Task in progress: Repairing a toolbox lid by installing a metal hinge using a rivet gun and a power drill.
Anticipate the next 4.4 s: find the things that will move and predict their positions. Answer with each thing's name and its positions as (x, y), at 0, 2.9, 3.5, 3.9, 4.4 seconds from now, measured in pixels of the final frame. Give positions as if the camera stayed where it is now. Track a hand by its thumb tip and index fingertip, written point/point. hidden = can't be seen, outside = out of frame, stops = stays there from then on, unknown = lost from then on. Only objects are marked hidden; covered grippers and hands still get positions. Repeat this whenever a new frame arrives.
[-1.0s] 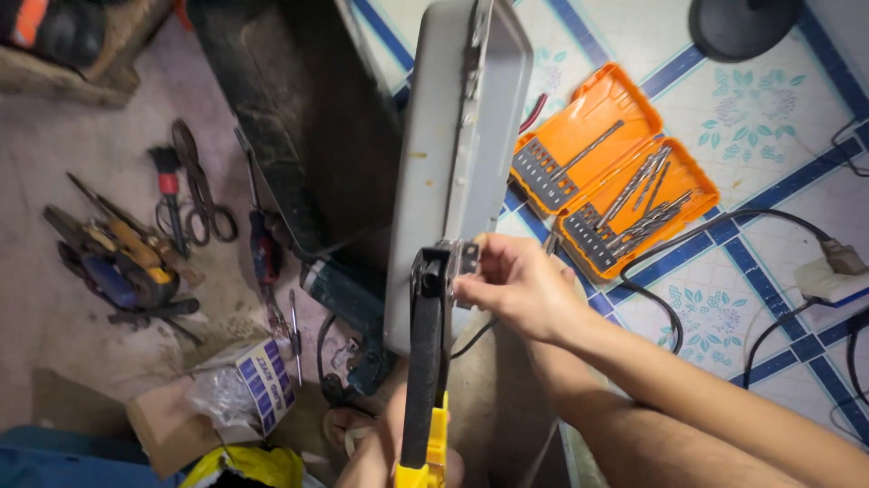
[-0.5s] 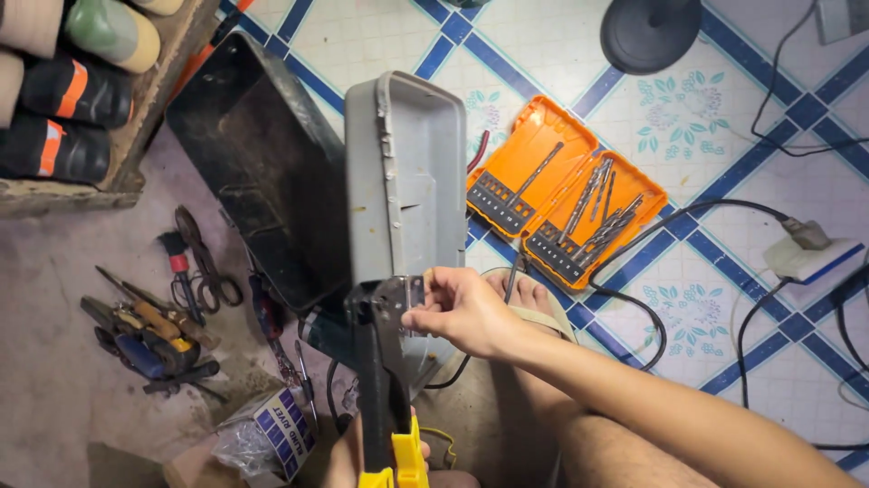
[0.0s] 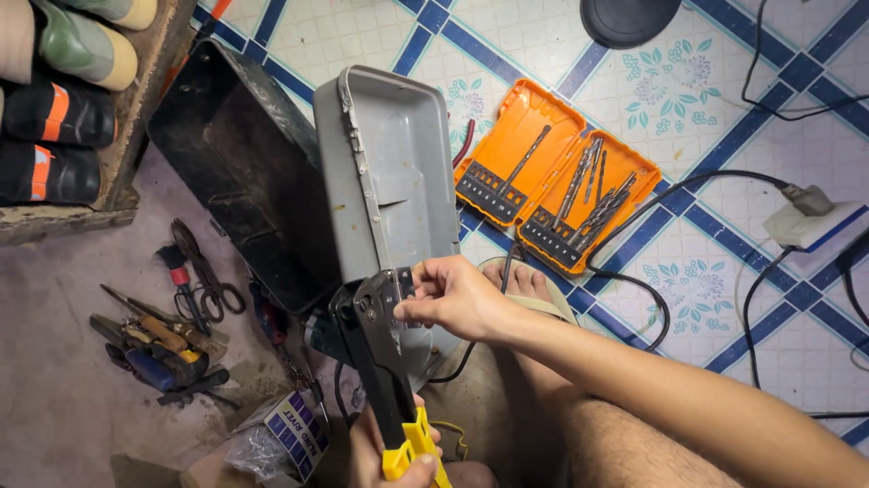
black rivet gun with yellow handles: (384, 396) (355, 408) (354, 408) (363, 404) (365, 400)
small metal hinge: (403, 291) (417, 292) (425, 295) (429, 291) (435, 289)
left hand: (422, 457)/(404, 399) (349, 475)/(337, 387) (379, 402)/(350, 321) (385, 401)/(357, 323) (386, 402)/(368, 325)
right hand: (397, 314)/(417, 304) (414, 322)/(403, 303) (424, 322)/(421, 304) (432, 318)/(428, 306) (445, 312)/(444, 309)

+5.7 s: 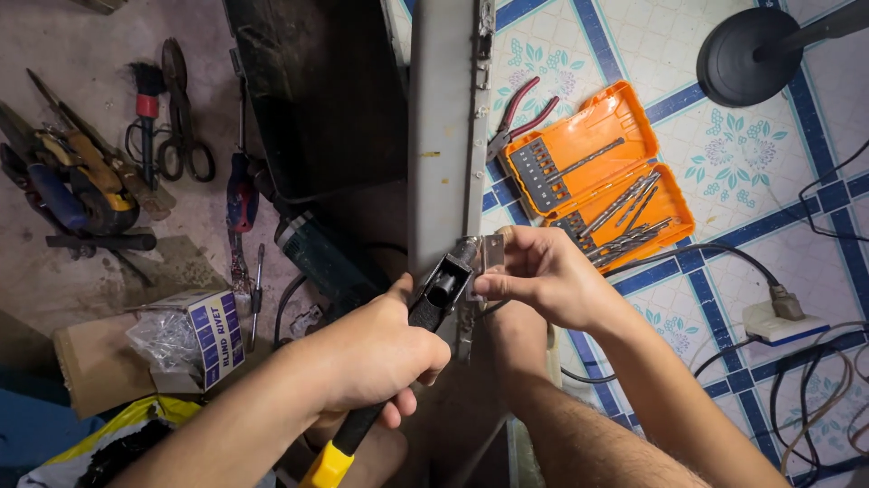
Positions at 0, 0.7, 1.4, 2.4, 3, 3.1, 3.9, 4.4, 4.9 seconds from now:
gray plastic toolbox lid: (447, 156) (445, 155) (439, 159) (441, 159) (445, 166) (445, 166) (443, 165) (436, 162) (457, 194)
black rivet gun with yellow handles: (391, 366) (392, 367) (389, 377) (411, 372) (416, 378) (414, 378) (414, 372) (415, 367) (415, 386)
small metal hinge: (490, 263) (487, 263) (477, 268) (479, 267) (482, 270) (482, 270) (479, 269) (472, 268) (452, 282)
left hand: (428, 368)/(395, 281) (435, 363)/(395, 284) (406, 386)/(399, 315) (447, 352)/(422, 353) (438, 366)/(426, 371) (438, 367)/(425, 371) (469, 338)/(450, 327) (460, 327)/(451, 340) (464, 326)/(430, 356)
right hand: (484, 284)/(473, 264) (482, 285)/(477, 272) (472, 291)/(470, 277) (466, 292)/(469, 278) (465, 296)/(470, 269) (465, 296)/(469, 269) (467, 294)/(468, 271) (470, 318)/(483, 302) (512, 483)/(528, 373)

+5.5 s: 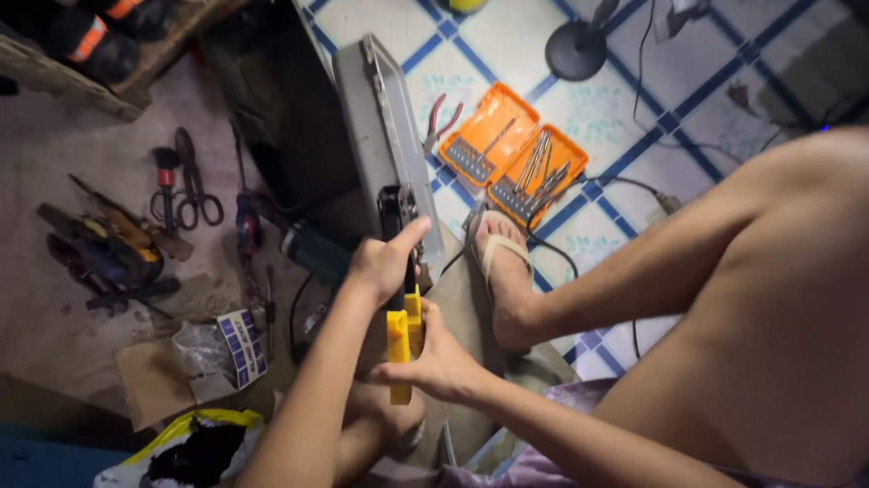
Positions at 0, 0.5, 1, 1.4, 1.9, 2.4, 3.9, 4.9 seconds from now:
left hand: (422, 224)/(418, 257) (423, 217)/(393, 222) (428, 225)/(397, 228) (438, 229)/(415, 195) (435, 221)/(389, 175) (428, 225)/(389, 182) (418, 280)/(432, 286) (419, 268)/(431, 283)
right hand: (379, 371)/(412, 297) (384, 368)/(424, 299) (392, 368)/(426, 305) (390, 375)/(423, 309) (394, 373)/(428, 308) (395, 373)/(429, 306) (424, 227)/(429, 225) (440, 276)/(444, 268)

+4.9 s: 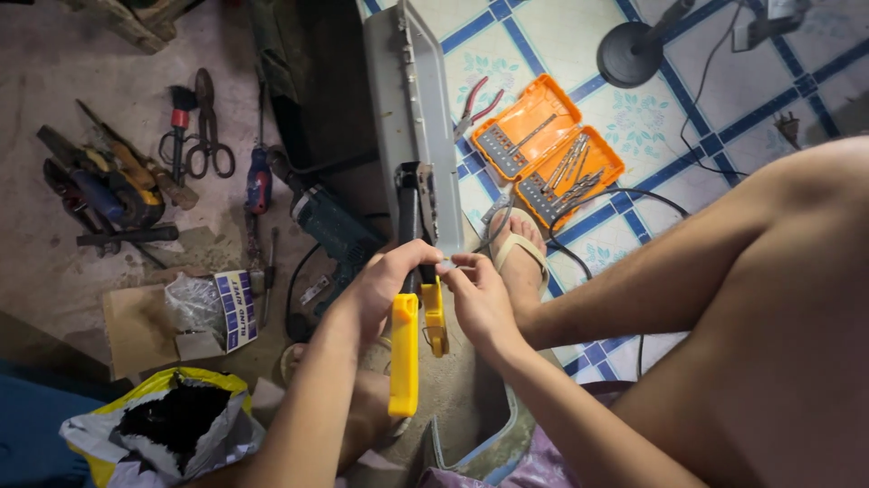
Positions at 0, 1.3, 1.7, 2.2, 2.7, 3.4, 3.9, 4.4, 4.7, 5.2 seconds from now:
gray plastic toolbox lid: (411, 133) (387, 131) (387, 137) (394, 139) (420, 152) (400, 137) (406, 145) (411, 144) (417, 131) (398, 133)
black rivet gun with yellow handles: (413, 282) (433, 276) (427, 283) (426, 275) (434, 274) (401, 276) (377, 263) (402, 276) (412, 273) (404, 280)
left hand: (433, 249)/(443, 266) (408, 207)/(369, 208) (444, 255)/(433, 250) (453, 272)/(419, 267) (455, 270)/(427, 276) (417, 265)/(398, 267) (383, 250)/(373, 227) (411, 260)/(391, 246) (424, 275)/(427, 260) (415, 316)/(430, 294)
right hand: (447, 263)/(451, 255) (419, 359)/(427, 318) (418, 359)/(419, 317) (412, 346)/(427, 297) (419, 332)/(423, 311) (427, 282)/(417, 285) (424, 272)/(417, 307) (415, 302)/(414, 293) (412, 343)/(429, 259) (457, 244)/(455, 237)

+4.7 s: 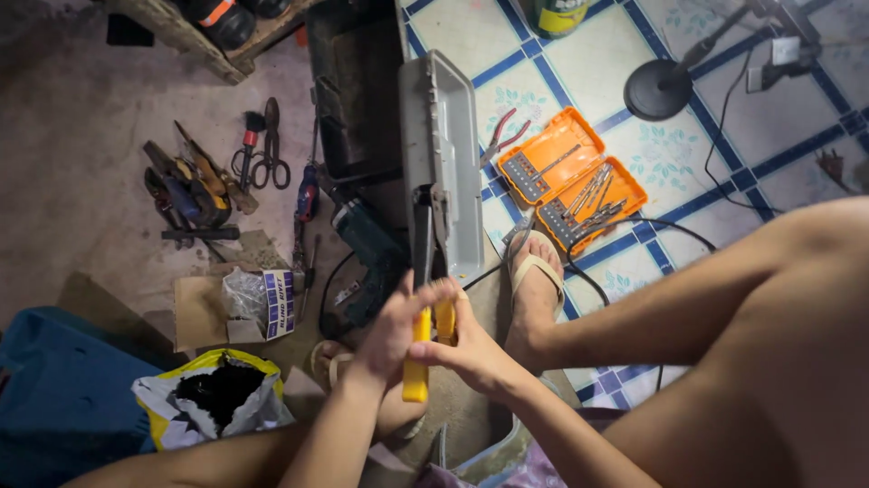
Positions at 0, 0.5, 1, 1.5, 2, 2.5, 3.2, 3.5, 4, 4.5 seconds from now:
gray plastic toolbox lid: (443, 165) (426, 165) (435, 165) (438, 168) (438, 167) (439, 163) (433, 166) (422, 165) (418, 171) (417, 163)
black rivet gun with yellow handles: (426, 287) (432, 298) (433, 307) (429, 303) (421, 301) (427, 297) (425, 293) (432, 292) (435, 286) (387, 277)
left hand: (436, 289)/(441, 277) (424, 325)/(441, 309) (431, 328)/(442, 299) (423, 325)/(433, 297) (414, 317)/(422, 288) (424, 322)/(432, 287) (418, 323)/(429, 300) (417, 323)/(432, 297) (421, 323)/(428, 303) (396, 308)/(393, 283)
right hand: (418, 349)/(445, 278) (471, 267)/(472, 262) (450, 233)/(448, 233) (451, 232)/(459, 232) (449, 228)/(456, 227) (449, 238)/(451, 239) (442, 224)/(440, 224) (422, 319)/(450, 291) (399, 379)/(442, 311) (391, 354)/(404, 322)

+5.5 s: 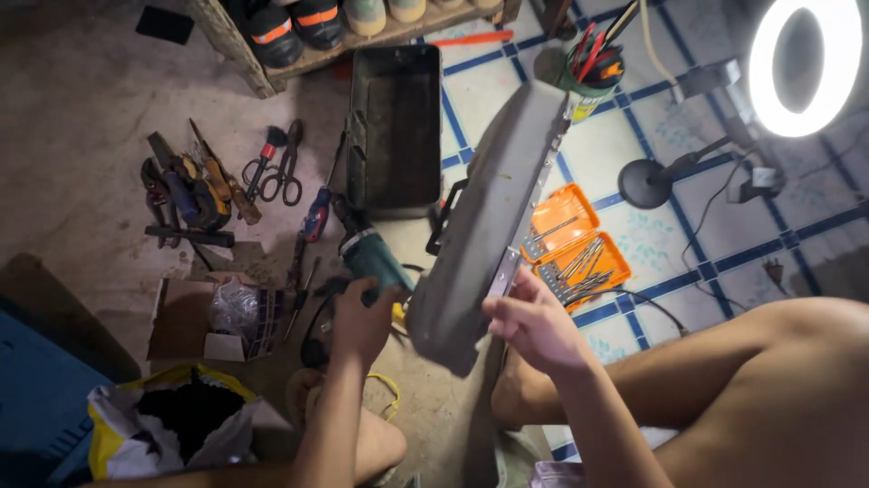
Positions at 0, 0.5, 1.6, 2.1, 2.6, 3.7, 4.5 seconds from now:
gray plastic toolbox lid: (489, 228) (453, 239) (329, 209) (316, 236) (323, 115) (396, 131) (367, 134)
black rivet gun with yellow handles: (399, 314) (332, 358) stops
small metal hinge: (504, 275) (504, 291) hidden (416, 256) (399, 181) hidden (412, 173)
left hand: (397, 290)/(376, 279) (363, 234)/(389, 266) (212, 217)/(259, 236) (195, 245)/(245, 258) (247, 89)/(269, 110) (421, 98)/(383, 92) (331, 135)/(320, 157)
right hand: (493, 301)/(488, 263) (494, 327)/(471, 281) (450, 259)/(423, 250) (428, 250)/(418, 259) (403, 171)/(400, 175) (409, 188)/(407, 192) (422, 173)/(418, 171)

